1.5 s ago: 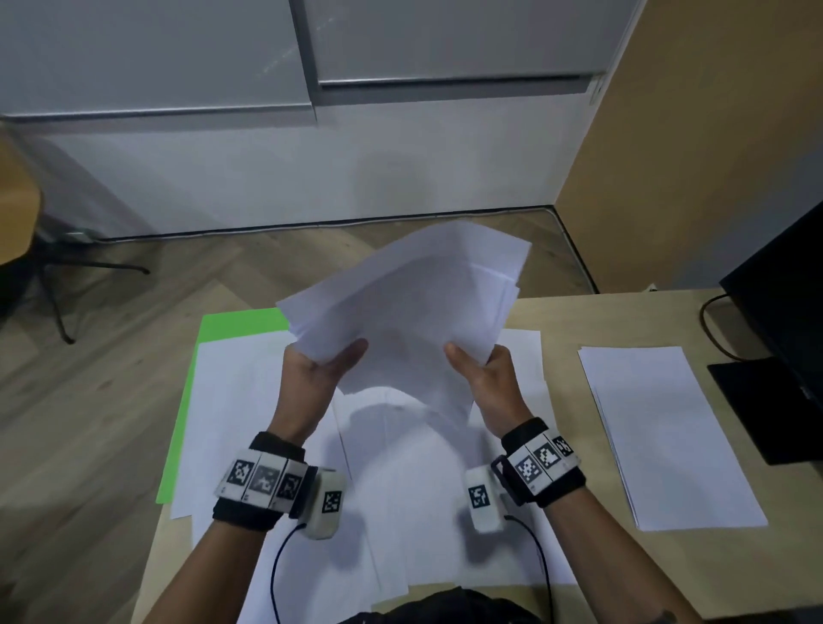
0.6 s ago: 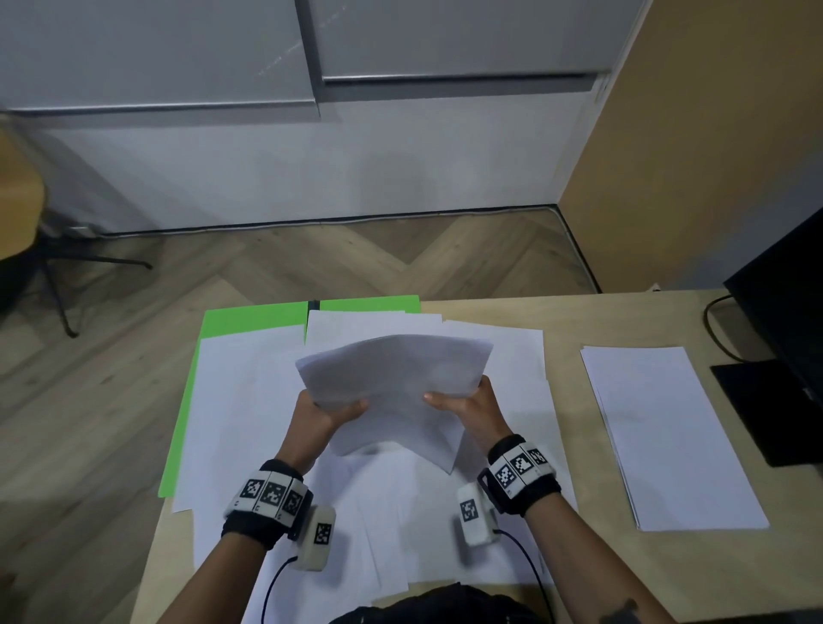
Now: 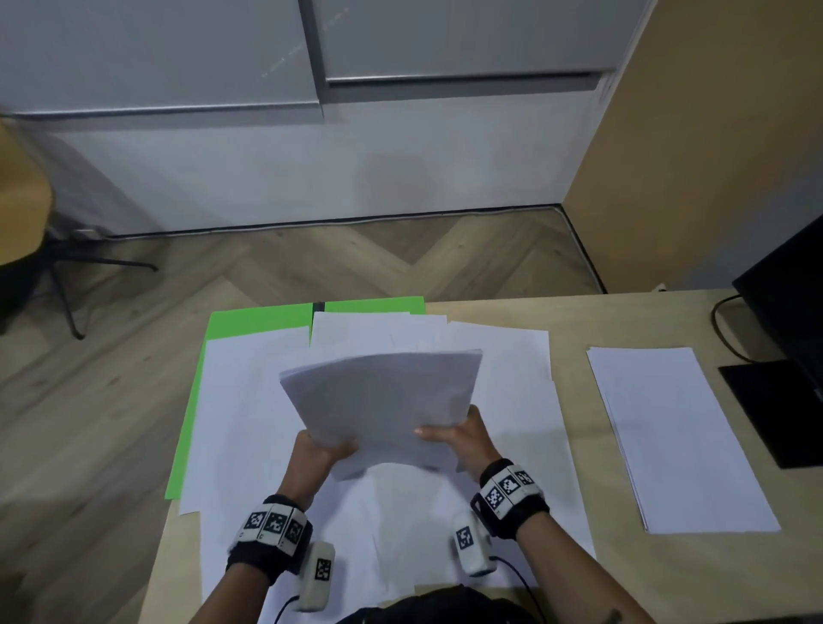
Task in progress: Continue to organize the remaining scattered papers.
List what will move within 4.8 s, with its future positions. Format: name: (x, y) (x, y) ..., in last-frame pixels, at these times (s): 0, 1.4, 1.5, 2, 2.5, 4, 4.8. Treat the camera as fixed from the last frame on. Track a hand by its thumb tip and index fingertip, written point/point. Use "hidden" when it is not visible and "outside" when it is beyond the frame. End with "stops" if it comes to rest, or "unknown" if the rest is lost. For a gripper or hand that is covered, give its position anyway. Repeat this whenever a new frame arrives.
stack of white papers: (385, 407) (367, 446) (365, 445) (353, 443) (361, 455) (358, 445) (359, 444)
white paper sheet: hidden (472, 447) (466, 444) (455, 372) (367, 448) hidden hidden
white paper sheet: hidden hidden hidden hidden (514, 472) (515, 475) (494, 416)
left hand: (361, 446)/(353, 432) (317, 481)/(321, 465) (316, 481)/(321, 466) (318, 483)/(323, 465) (313, 451)/(321, 459) (330, 457)/(323, 460) (332, 457)/(323, 464)
right hand: (416, 433)/(422, 409) (495, 446)/(506, 437) (502, 438)/(505, 433) (499, 350)/(496, 330) (428, 421)/(426, 407) (516, 445)/(575, 427) (501, 394)/(504, 388)

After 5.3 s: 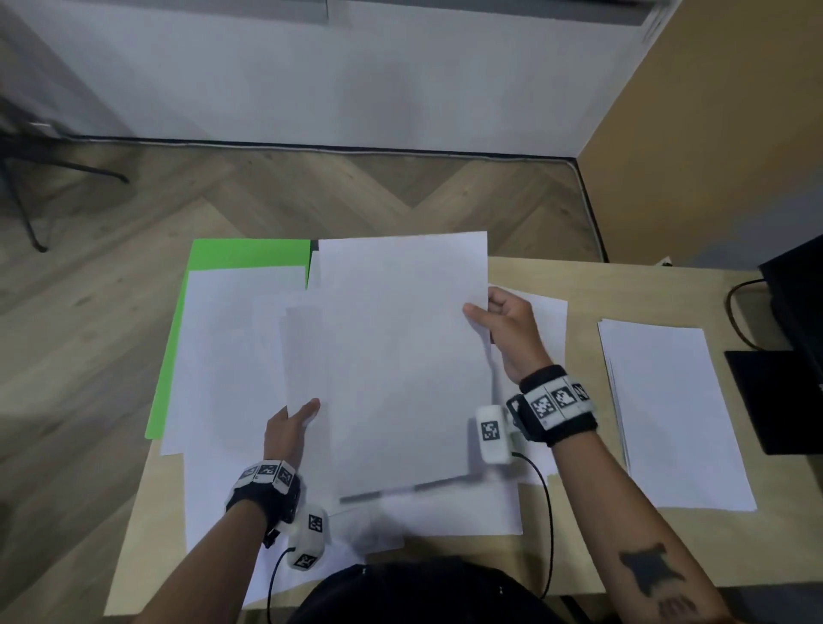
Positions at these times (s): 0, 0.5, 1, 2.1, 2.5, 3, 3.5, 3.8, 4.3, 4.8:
stack of white papers: (315, 399) (360, 410) (360, 401) (360, 404) (361, 403) (357, 407) (327, 397) (352, 402) (376, 380) (453, 285)
white paper sheet: (405, 363) (366, 402) hidden hidden hidden hidden hidden hidden hidden hidden
white paper sheet: hidden hidden (466, 435) (463, 430) (469, 431) (469, 333) (405, 372) (378, 395) hidden hidden
left hand: (320, 394)/(304, 403) (318, 390)/(301, 402) (329, 410)/(321, 409) (329, 412)/(318, 412) (328, 412)/(318, 412) (323, 412)/(317, 409) (313, 418)/(315, 416) (303, 402)/(310, 402) (344, 392)/(354, 375) (400, 329)/(403, 324)
right hand: (468, 310)/(464, 298) (421, 358)/(419, 356) (457, 373)/(483, 354) (478, 393)/(509, 368) (473, 403)/(496, 388) (517, 327)/(508, 321) (454, 340)/(450, 336) (427, 370)/(434, 345) (416, 370)/(419, 366) (505, 295)/(493, 286)

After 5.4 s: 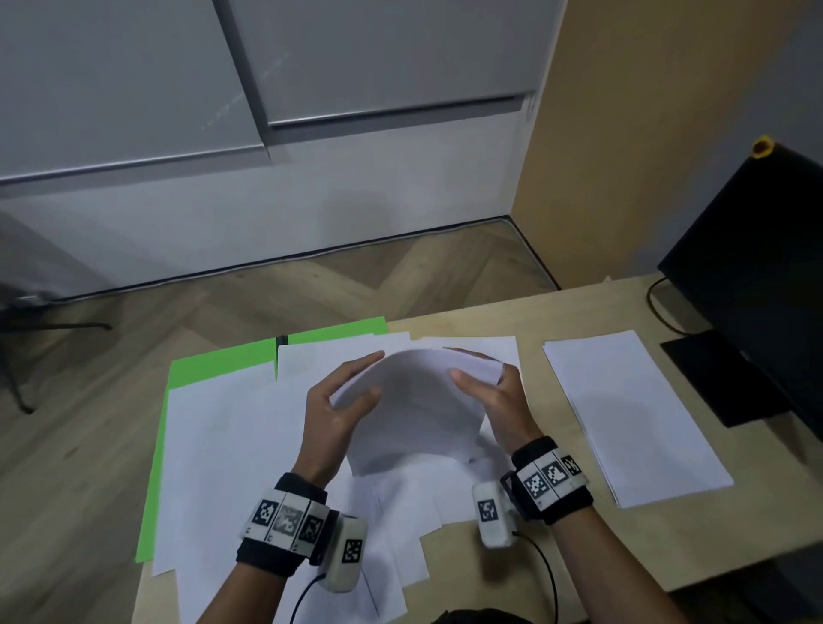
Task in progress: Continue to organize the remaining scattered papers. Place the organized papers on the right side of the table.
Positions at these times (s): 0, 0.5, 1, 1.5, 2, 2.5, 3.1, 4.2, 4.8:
stack of white papers: (415, 405) (412, 403) (417, 408) (421, 407) (533, 390) (632, 405) (637, 412) (630, 409) (630, 409)
left hand: (380, 393)/(385, 360) (383, 401)/(379, 379) (367, 429)/(366, 429) (352, 436)/(359, 433) (468, 396)/(473, 392) (574, 396)/(563, 373) (583, 411)/(570, 393) (492, 424)/(483, 412) (294, 500)/(286, 483)
right hand: (452, 371)/(448, 360) (441, 377)/(448, 360) (472, 418)/(470, 409) (484, 420)/(484, 417) (588, 387)/(582, 375) (683, 398)/(660, 374) (691, 401)/(664, 382) (608, 389)/(606, 376) (425, 462)/(417, 433)

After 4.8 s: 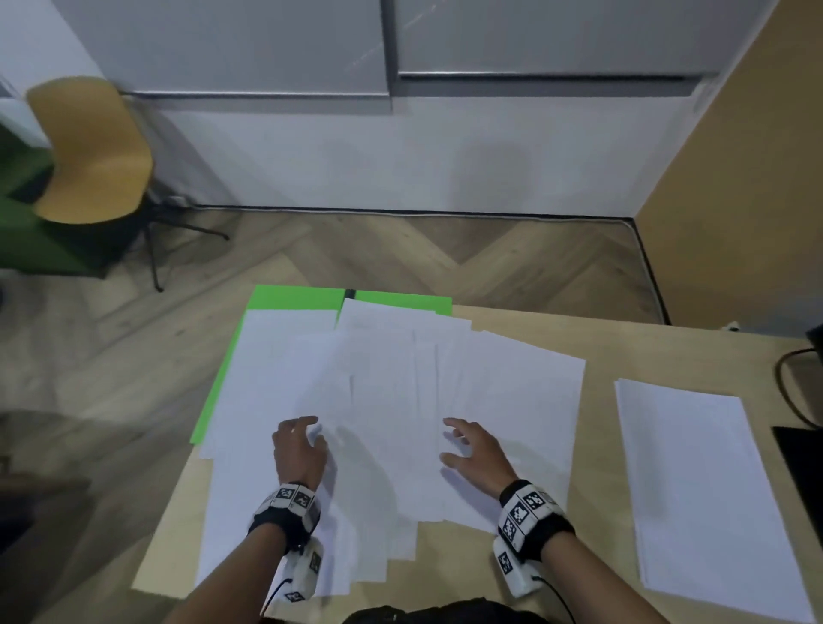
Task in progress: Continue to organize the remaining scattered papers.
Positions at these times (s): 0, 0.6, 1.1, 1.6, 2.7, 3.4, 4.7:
bundle of white papers: (321, 482) (301, 493) (311, 492) (342, 462) (388, 478) (410, 476) (392, 484)
white paper sheet: hidden hidden hidden hidden (271, 312) (357, 472) hidden
left hand: (320, 442)/(318, 424) (270, 479)/(241, 460) (272, 477)/(244, 451) (287, 441)/(301, 434) (245, 340)/(245, 333) (314, 420)/(316, 417) (328, 454)/(281, 442)
right hand: (445, 455)/(447, 424) (352, 516)/(352, 477) (352, 513)/(355, 479) (386, 473)/(397, 472) (434, 482)/(439, 483) (429, 454)/(448, 470) (432, 481)/(436, 479)

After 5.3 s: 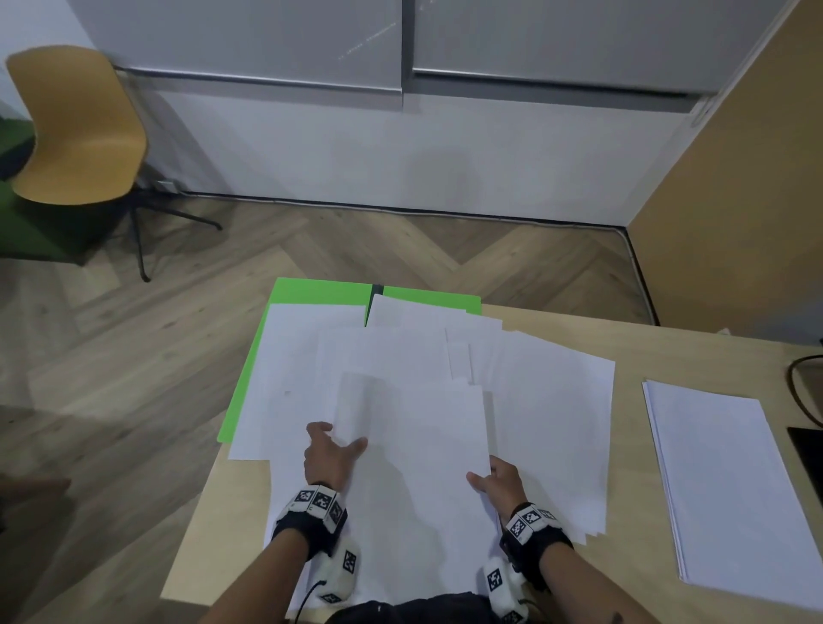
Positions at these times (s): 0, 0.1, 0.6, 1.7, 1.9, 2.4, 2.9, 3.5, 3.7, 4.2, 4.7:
bundle of white papers: (431, 489) (435, 488) (425, 480) (431, 486) (428, 489) (429, 489) (426, 489) (454, 493) (429, 484) stops
white paper sheet: (373, 476) (380, 468) (364, 284) hidden hidden hidden hidden hidden hidden hidden hidden
white paper sheet: hidden hidden hidden hidden (335, 497) (343, 484) (324, 320) (401, 442) (423, 476) hidden hidden
left hand: (364, 441)/(336, 433) (362, 430)/(352, 424) (321, 286)/(315, 281) (377, 438)/(363, 431) (341, 444)/(296, 433) (301, 456)/(294, 444) (284, 305)/(283, 307) (358, 392)/(354, 394) (377, 429)/(373, 428) (367, 438)/(342, 428) (365, 434)/(343, 424)
right hand: (469, 480)/(466, 469) (469, 480)/(467, 469) (465, 476)/(472, 474) (464, 481)/(466, 466) (464, 483)/(467, 466) (465, 481)/(467, 466) (465, 481)/(467, 469) (473, 456)/(496, 473) (468, 460)/(478, 480) (468, 474)/(468, 471) (468, 473)/(468, 467)

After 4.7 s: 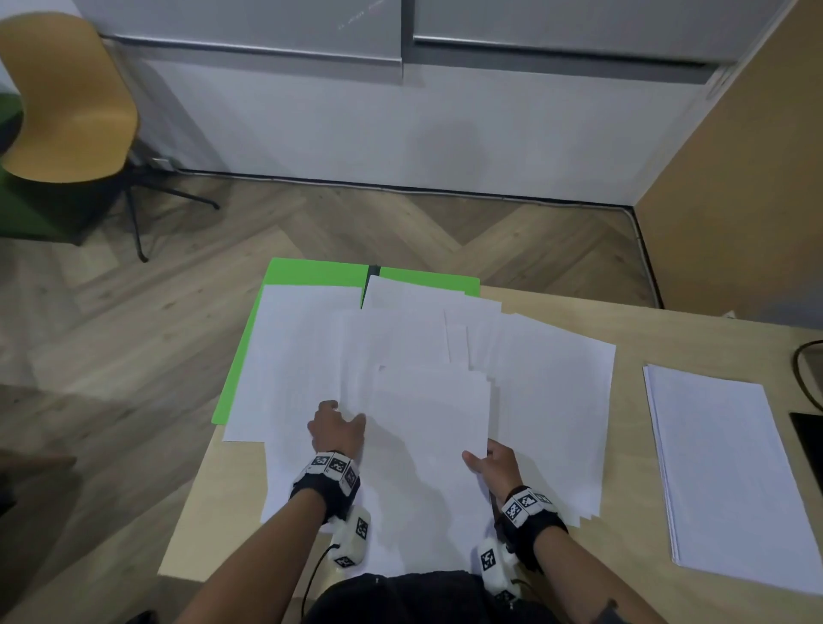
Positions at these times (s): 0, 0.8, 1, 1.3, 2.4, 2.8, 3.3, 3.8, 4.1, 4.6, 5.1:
bundle of white papers: (427, 468) (418, 472) (418, 477) (419, 473) (427, 471) (427, 470) (468, 453) (453, 456) stops
white paper sheet: (361, 392) (354, 231) (392, 308) (410, 431) hidden hidden hidden hidden hidden hidden hidden
white paper sheet: hidden hidden hidden hidden (348, 387) (348, 384) (366, 390) (359, 388) (361, 391) (364, 389) (368, 391)
left hand: (359, 417)/(338, 407) (312, 285)/(311, 302) (336, 339)/(337, 350) (355, 436)/(359, 440) (355, 443)/(315, 425) (351, 442)/(312, 430) (346, 444)/(316, 430) (351, 442)/(309, 430) (347, 444)/(328, 431) (345, 443)/(313, 425) (340, 444)/(311, 420)
right hand: (464, 456)/(463, 450) (464, 458)/(463, 452) (466, 456)/(472, 465) (474, 432)/(491, 449) (470, 470)/(467, 451) (467, 466)/(466, 456) (503, 454)/(505, 441) (492, 458)/(495, 446) stops

